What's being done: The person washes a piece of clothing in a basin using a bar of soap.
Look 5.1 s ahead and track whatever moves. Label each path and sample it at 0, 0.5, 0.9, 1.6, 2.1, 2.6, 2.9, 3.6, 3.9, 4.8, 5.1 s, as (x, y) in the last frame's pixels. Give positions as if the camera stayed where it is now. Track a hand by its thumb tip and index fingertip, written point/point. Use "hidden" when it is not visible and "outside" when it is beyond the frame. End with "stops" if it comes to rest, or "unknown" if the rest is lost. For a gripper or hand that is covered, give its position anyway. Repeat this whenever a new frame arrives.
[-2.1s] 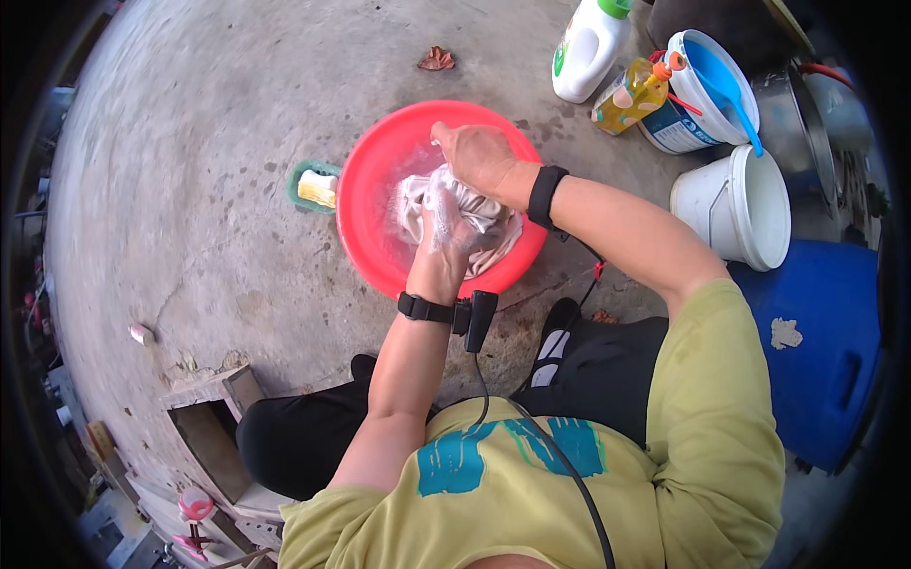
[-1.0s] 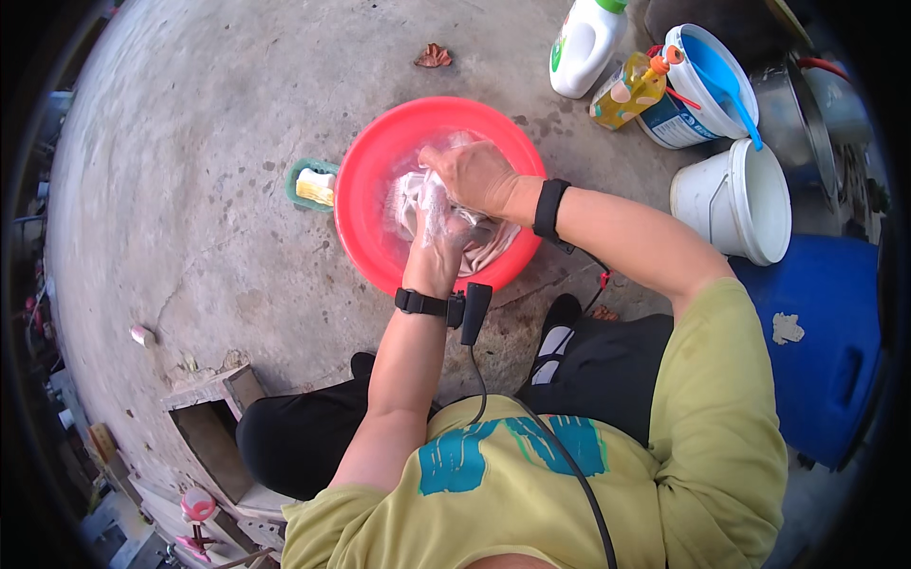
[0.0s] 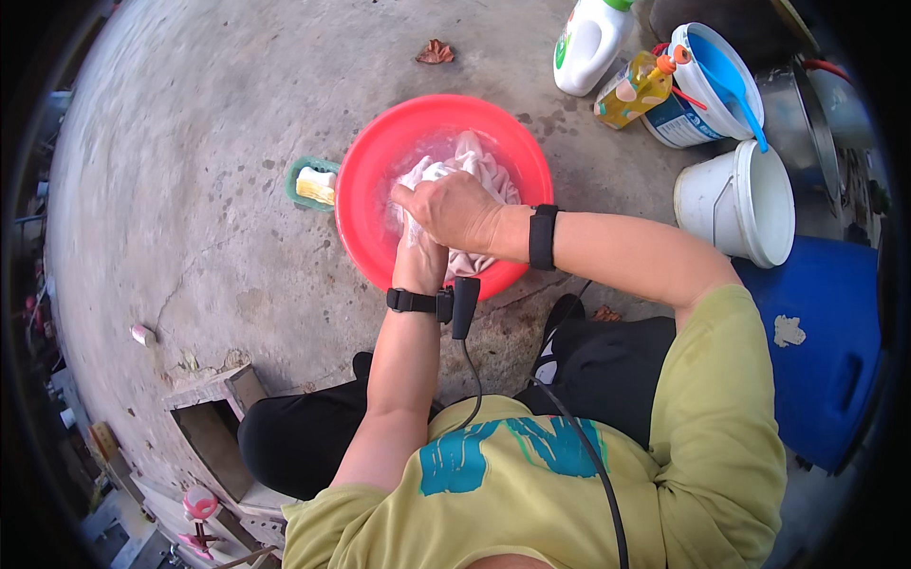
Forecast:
pale pinkish-white garment: (461, 195) (462, 196) (462, 196) (464, 188) (464, 215) (467, 210) (466, 211) (460, 200) stops
left hand: (466, 184)/(465, 162) (439, 162)/(463, 152) (451, 159)/(475, 156) (468, 168)/(475, 159) (438, 153)/(457, 145) (462, 172)/(468, 154) (444, 151)/(468, 144) (439, 160)/(454, 160) (466, 177)/(449, 156) (443, 155)/(469, 150) (432, 148)/(456, 144)
right hand: (426, 210)/(421, 201) (427, 207)/(419, 197) (421, 206)/(414, 201) (415, 218)/(395, 209) (428, 173)/(415, 162) (451, 147)/(437, 133) (435, 163)/(429, 150) (422, 203)/(405, 189) (416, 211)/(411, 203) (417, 201)/(411, 189) (414, 200)/(408, 189)

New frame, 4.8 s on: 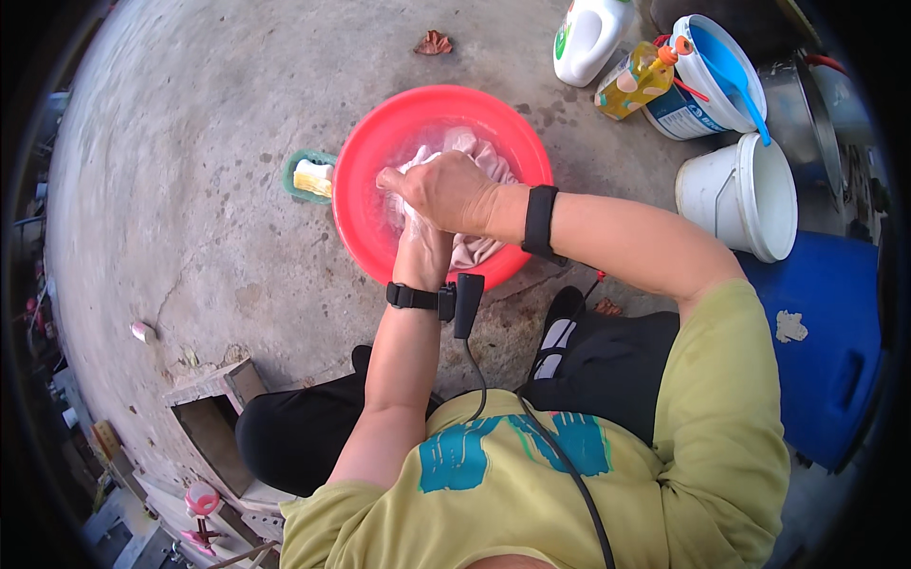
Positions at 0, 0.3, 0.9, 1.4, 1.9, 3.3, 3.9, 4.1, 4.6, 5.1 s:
left hand: (437, 147)/(464, 141) (427, 140)/(451, 135) (451, 136)/(473, 129) (436, 138)/(459, 129) (417, 154)/(437, 142) (445, 142)/(460, 133) (456, 163)/(460, 152) (456, 150)/(457, 121) (436, 147)/(448, 131) (431, 150)/(450, 138)
right hand: (412, 193)/(406, 182) (409, 192)/(402, 182) (430, 136)/(429, 126) (430, 145)/(420, 133) (401, 207)/(386, 198) (435, 141)/(433, 129) (403, 195)/(395, 188) (427, 138)/(419, 127) (406, 186)/(402, 177) (404, 191)/(393, 181)

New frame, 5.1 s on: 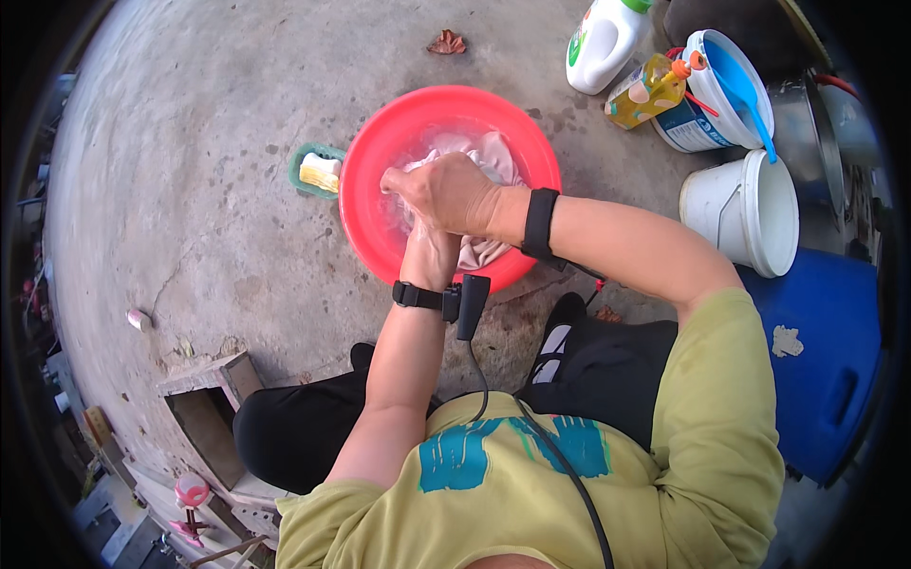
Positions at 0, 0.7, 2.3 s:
left hand: (443, 151)/(463, 140) (442, 142)/(465, 133) (434, 174)/(422, 168)
right hand: (414, 190)/(404, 180) (420, 189)/(409, 176) (484, 203)/(477, 187)

